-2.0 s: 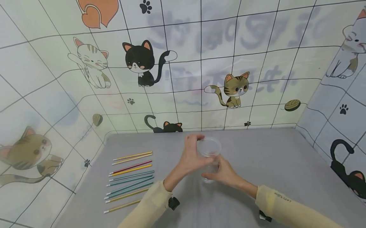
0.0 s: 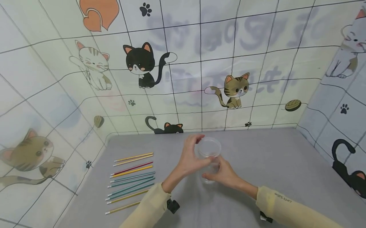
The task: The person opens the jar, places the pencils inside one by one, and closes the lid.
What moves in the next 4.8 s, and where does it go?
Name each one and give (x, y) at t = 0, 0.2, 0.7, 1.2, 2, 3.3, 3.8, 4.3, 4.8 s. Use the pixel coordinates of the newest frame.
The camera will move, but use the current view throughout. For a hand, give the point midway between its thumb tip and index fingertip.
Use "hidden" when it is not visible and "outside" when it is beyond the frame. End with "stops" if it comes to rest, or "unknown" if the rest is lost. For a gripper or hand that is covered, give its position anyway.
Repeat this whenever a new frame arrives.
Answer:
clear round plastic lid: (209, 147) (210, 148) (210, 147) (209, 147) (190, 147) (190, 175) stops
left hand: (211, 147) (212, 149) (213, 148) (213, 147) (195, 146) (191, 175) (161, 184) (155, 192) (155, 196)

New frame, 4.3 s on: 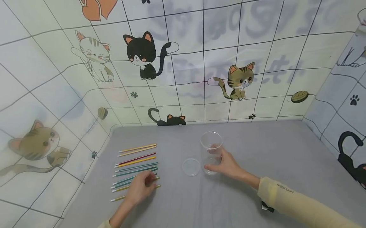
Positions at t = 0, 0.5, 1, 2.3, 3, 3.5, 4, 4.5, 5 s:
gold pencil: (136, 193) (136, 193) (136, 195) (139, 183) (150, 175) (159, 165) (176, 144) (191, 124) (204, 115)
left hand: (157, 183) (158, 186) (159, 189) (158, 172) (166, 160) (172, 147) (182, 124) (193, 102) (203, 94)

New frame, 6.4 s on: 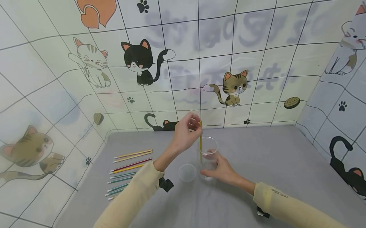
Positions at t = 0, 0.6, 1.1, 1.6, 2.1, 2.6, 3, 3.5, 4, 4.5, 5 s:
gold pencil: (201, 146) (201, 155) (206, 158) stops
gold pencil: (114, 198) (114, 198) (114, 198) (114, 198) (114, 198) (114, 198) (114, 198) (114, 198) (114, 198) (114, 198) (132, 194)
left hand: (202, 126) (203, 137) (191, 138) (174, 150) (169, 156) (162, 165) (154, 175) (151, 183) (151, 186) (151, 187) (151, 189)

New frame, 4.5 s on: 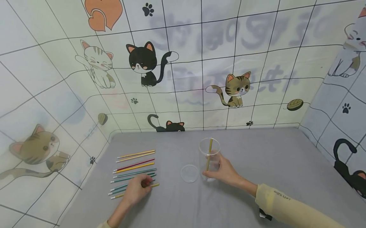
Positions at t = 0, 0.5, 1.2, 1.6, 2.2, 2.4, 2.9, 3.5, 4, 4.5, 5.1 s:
gold pencil: (136, 191) (135, 192) (137, 187) (138, 184) (142, 182) (144, 180) (151, 175) (166, 166) (180, 153) (193, 141) (202, 129)
left hand: (154, 187) (154, 189) (152, 181) (153, 175) (158, 169) (159, 168) (165, 160) (179, 151) (191, 138) (204, 125) (209, 111)

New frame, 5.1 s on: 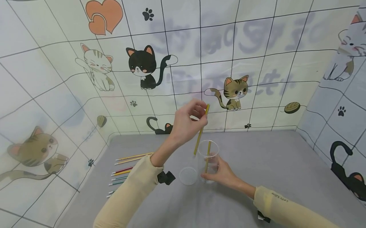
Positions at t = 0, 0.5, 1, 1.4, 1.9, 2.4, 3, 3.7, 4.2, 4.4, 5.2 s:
gold pencil: (201, 131) (205, 126) (205, 134) (203, 144) (202, 150) (207, 159) stops
left hand: (208, 113) (210, 109) (210, 118) (208, 127) (206, 132) (199, 133) (186, 147) (172, 159) (165, 167) (161, 171) (151, 178)

